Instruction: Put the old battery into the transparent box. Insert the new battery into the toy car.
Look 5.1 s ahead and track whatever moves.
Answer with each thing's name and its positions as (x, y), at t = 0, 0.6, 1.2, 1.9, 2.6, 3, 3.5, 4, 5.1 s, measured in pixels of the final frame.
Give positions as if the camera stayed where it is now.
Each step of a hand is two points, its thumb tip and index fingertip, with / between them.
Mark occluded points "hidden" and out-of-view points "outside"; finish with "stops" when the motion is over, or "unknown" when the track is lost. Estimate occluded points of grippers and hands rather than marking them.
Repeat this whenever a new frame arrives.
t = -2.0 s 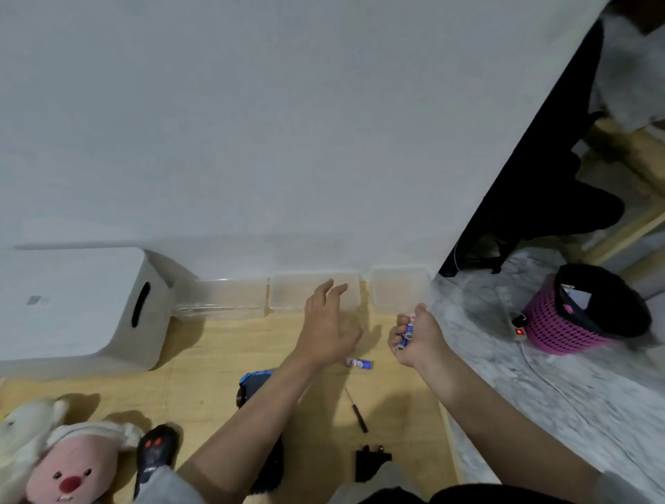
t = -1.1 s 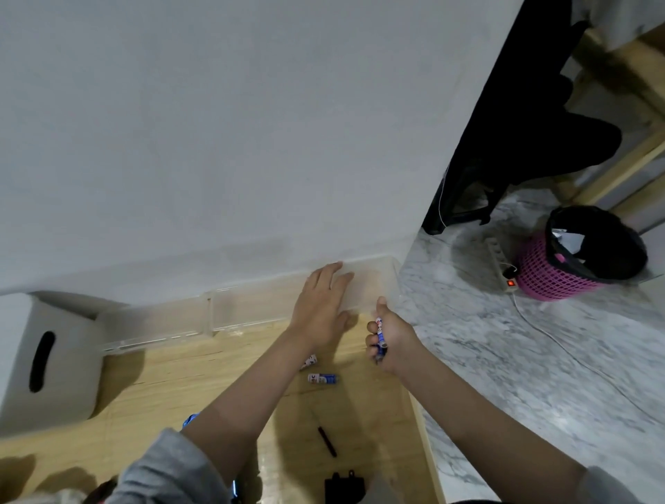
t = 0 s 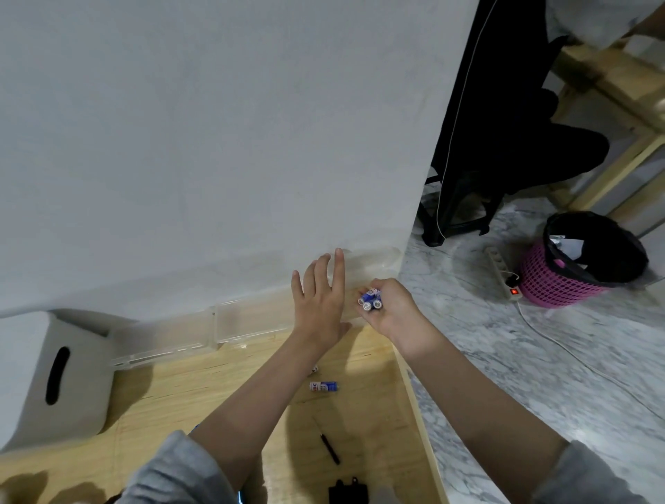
bunch of old blue batteries: (371, 300) (351, 292) stops
blue and white AA battery: (324, 387) (324, 387) (324, 387) (324, 387) (324, 387) (324, 387) (305, 384) (278, 412) (247, 420)
blue and white AA battery: (314, 370) (314, 370) (314, 370) (314, 370) (314, 370) (314, 370) (303, 374) (300, 397) (284, 383)
blue toy car: (217, 455) (217, 455) (217, 455) (217, 455) (217, 455) (217, 455) (233, 465) (249, 460) (272, 387)
small square transparent box with lid: (369, 275) (369, 276) (363, 287) (363, 289) (362, 297) stops
left hand: (356, 343)/(331, 258) (350, 343)/(331, 265) (346, 324)/(348, 301) (339, 339)/(342, 316) (303, 383)/(283, 342) (239, 500)/(193, 439) outside/(202, 452) outside/(223, 442) (296, 456)/(236, 387)
right hand: (368, 291)/(373, 287) (377, 279)/(371, 276) (372, 306)/(362, 294) (375, 308)/(371, 304) (337, 373)/(334, 347) (296, 393)/(289, 358) (305, 379)/(316, 367) (284, 401)/(295, 401) (257, 379)/(280, 374)

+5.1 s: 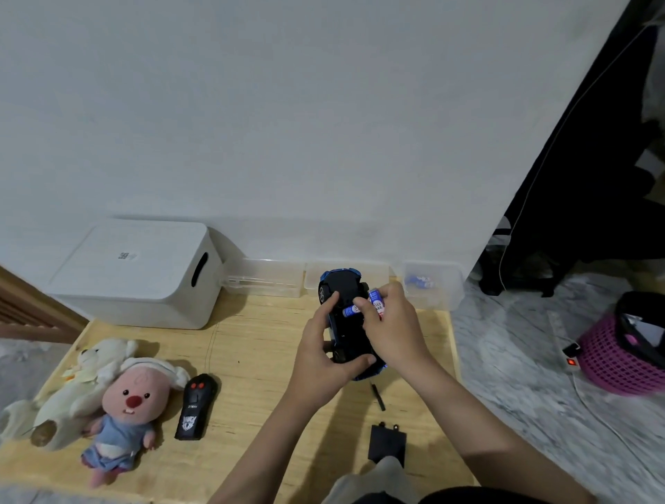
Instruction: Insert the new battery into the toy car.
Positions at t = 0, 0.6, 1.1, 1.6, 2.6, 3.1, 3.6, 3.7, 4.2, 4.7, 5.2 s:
blue and white AA battery: (352, 310) (365, 301) (340, 310) (339, 299) (345, 305) (348, 300) stops
blue and white AA battery: (377, 301) (386, 297) (359, 306) (365, 294) (378, 321) (368, 309) (356, 318) stops
blue and white AA battery: hidden hidden hidden hidden hidden (395, 309) hidden hidden hidden (369, 299) (359, 306)
blue toy car: (349, 323) (358, 309) (340, 322) (339, 313) (344, 316) (345, 310) (339, 308) (340, 308) (351, 311) stops
left hand: (372, 360)/(341, 295) (394, 346)/(356, 286) (369, 349)/(342, 294) (361, 341)/(336, 286) (370, 343)/(346, 289) (372, 352)/(345, 286) (374, 349)/(341, 283) (373, 349)/(342, 283) (372, 351)/(348, 285) (370, 351)/(344, 290) (375, 351)/(347, 286)
right hand: (357, 294)/(372, 299) (373, 284)/(387, 298) (343, 300)/(354, 305) (362, 292)/(357, 306) (356, 317)/(360, 310) (356, 308)/(379, 297) (343, 319)/(366, 316) (343, 319)/(367, 315) (357, 284)/(386, 296) (367, 303)/(377, 289) (357, 305)/(368, 294)

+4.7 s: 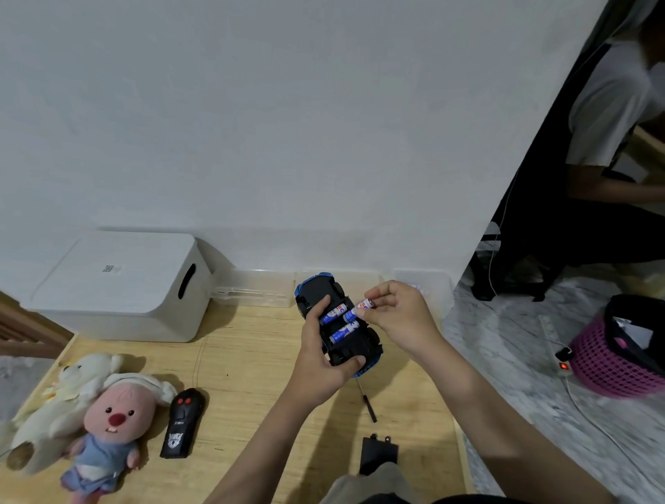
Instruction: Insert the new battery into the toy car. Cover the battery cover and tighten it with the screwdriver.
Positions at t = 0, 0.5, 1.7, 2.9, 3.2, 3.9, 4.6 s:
blue and white AA battery: (334, 314) (337, 311) (334, 319) (324, 332) (323, 351) (267, 425) (248, 458)
blue and white AA battery: (344, 331) (345, 332) (343, 339) (331, 350) (328, 371) (268, 450) (249, 486)
blue and white AA battery: (357, 310) (348, 316) (339, 330) (329, 340) (326, 360) (268, 438) (249, 472)
blue toy car: (339, 324) (340, 322) (341, 327) (331, 344) (326, 364) (267, 441) (247, 477)
black battery cover: (379, 454) (379, 454) (379, 454) (379, 454) (379, 454) (379, 454) (319, 459)
left hand: (359, 362)/(333, 300) (364, 362)/(336, 297) (357, 368)/(339, 306) (343, 380)/(326, 321) (339, 400)/(322, 338) (268, 489)/(268, 411) outside/(251, 442)
right hand: (355, 313)/(365, 299) (345, 316)/(356, 304) (330, 334)/(347, 324) (335, 340)/(328, 319) (355, 356)/(355, 334) (363, 448)/(396, 455) (327, 452)/(339, 438)

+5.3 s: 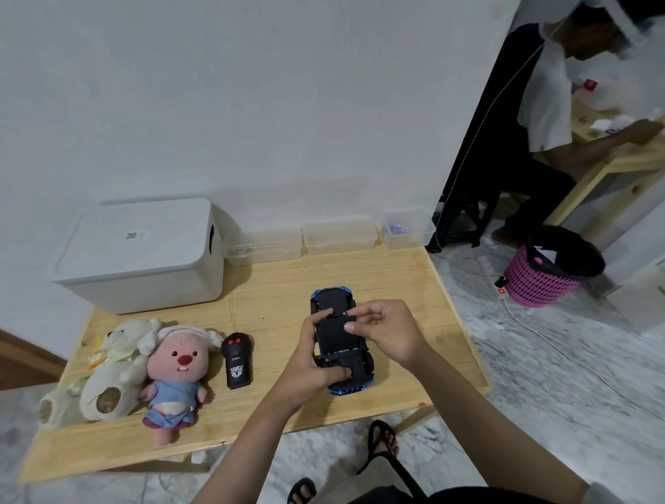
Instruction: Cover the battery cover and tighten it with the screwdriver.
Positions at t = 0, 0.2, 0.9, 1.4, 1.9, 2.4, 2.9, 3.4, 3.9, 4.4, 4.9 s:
blue toy car: (342, 341) (339, 340) (318, 339) (321, 334) (344, 300) (343, 286) (340, 247) (346, 230) (347, 227) (347, 227) (353, 231)
black battery cover: (338, 334) (335, 334) (317, 339) (321, 331) (350, 291) (351, 274) (348, 233) (355, 217) (357, 214) stops
small black screwdriver: (388, 313) (388, 313) (388, 313) (388, 313) (385, 301) (381, 290) (371, 212) (371, 209) (373, 206) (372, 204) (365, 191)
left hand: (345, 374)/(336, 315) (343, 369)/(333, 312) (308, 332)/(312, 311) (311, 324)/(318, 309) (331, 290)/(340, 277) (332, 277)/(339, 264) (328, 239)/(334, 222) (342, 226)/(339, 200) (346, 223)/(342, 196) (347, 222)/(342, 196) (347, 226)/(347, 200)
right hand: (345, 327)/(346, 314) (343, 326)/(343, 313) (323, 329)/(324, 314) (328, 320)/(324, 306) (376, 291)/(372, 286) (386, 295)/(386, 297) (371, 216)/(370, 205) (374, 206)/(370, 204) (377, 204)/(372, 201) (375, 202)/(371, 198) (364, 189)/(365, 177)

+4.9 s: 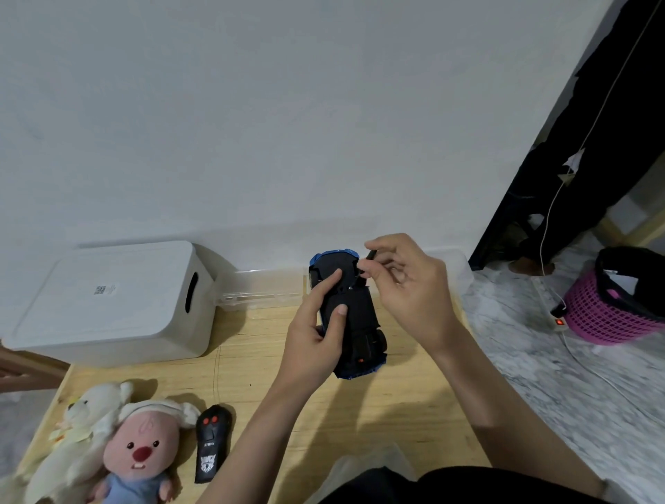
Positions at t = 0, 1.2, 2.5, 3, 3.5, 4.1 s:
small black screwdriver: (366, 263) (366, 263) (373, 268) (366, 266) (379, 266) (374, 268)
left hand: (342, 305)/(342, 270) (339, 297)/(341, 268) (356, 308)/(348, 278) (362, 313)/(354, 283) (367, 312)/(360, 281) (362, 312)/(352, 282)
right hand: (365, 260)/(365, 244) (369, 262)/(370, 253) (365, 269)/(378, 262) (368, 265)/(370, 262) (370, 263)/(384, 260) (368, 267)/(386, 270)

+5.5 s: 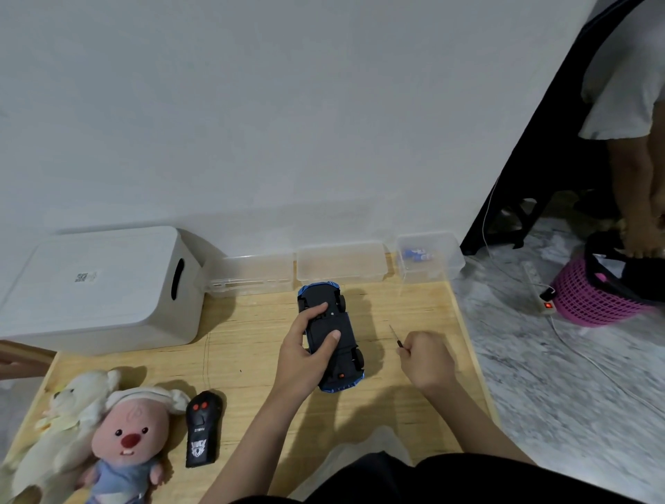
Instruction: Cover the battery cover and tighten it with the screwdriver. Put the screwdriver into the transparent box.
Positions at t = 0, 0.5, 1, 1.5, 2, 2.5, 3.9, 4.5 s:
blue toy car: (330, 337) (331, 336) (333, 329) (327, 354) (322, 364) (315, 368) stops
small black screwdriver: (399, 341) (396, 339) (397, 344) (398, 350) (386, 337) (374, 324) (262, 288) (248, 274)
left hand: (336, 333)/(329, 306) (335, 332)/(329, 306) (322, 327)/(301, 280) (328, 343)/(324, 340) (335, 348)/(323, 332) (280, 313)/(268, 299) (240, 283)/(239, 283) (243, 282)/(231, 251)
right hand: (401, 344)/(405, 353) (395, 339)/(402, 338) (340, 332)/(344, 310) (334, 344)/(332, 338) (385, 343)/(386, 331) (381, 337)/(378, 330) (274, 293)/(272, 292) (273, 285)/(261, 274)

